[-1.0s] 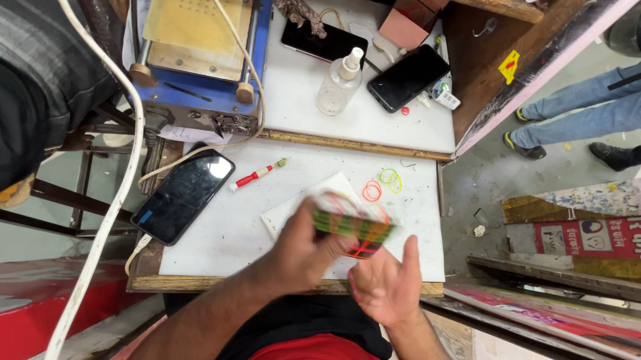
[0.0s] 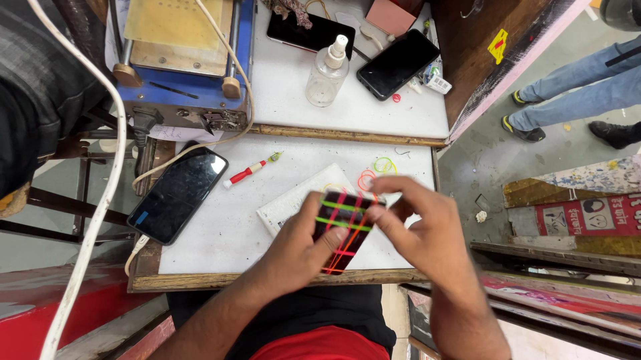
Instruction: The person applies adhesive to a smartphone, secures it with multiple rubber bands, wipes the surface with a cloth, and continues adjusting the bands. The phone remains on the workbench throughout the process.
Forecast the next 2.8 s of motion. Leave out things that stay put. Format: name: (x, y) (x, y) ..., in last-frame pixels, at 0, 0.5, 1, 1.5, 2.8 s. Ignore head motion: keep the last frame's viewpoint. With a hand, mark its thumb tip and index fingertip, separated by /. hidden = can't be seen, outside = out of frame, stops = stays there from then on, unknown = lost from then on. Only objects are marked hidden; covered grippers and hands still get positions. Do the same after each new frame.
black smartphone wrapped in rubber bands: (340, 230) (307, 166) (304, 169) (301, 173) (304, 180)
left hand: (342, 225)/(334, 203) (289, 158)/(284, 130) (283, 164)/(278, 139) (280, 168)/(274, 145) (285, 180)/(276, 159)
right hand: (382, 210)/(381, 195) (360, 235)/(353, 223) (358, 240)/(357, 222) (359, 239)/(353, 224) (363, 216)/(379, 191)

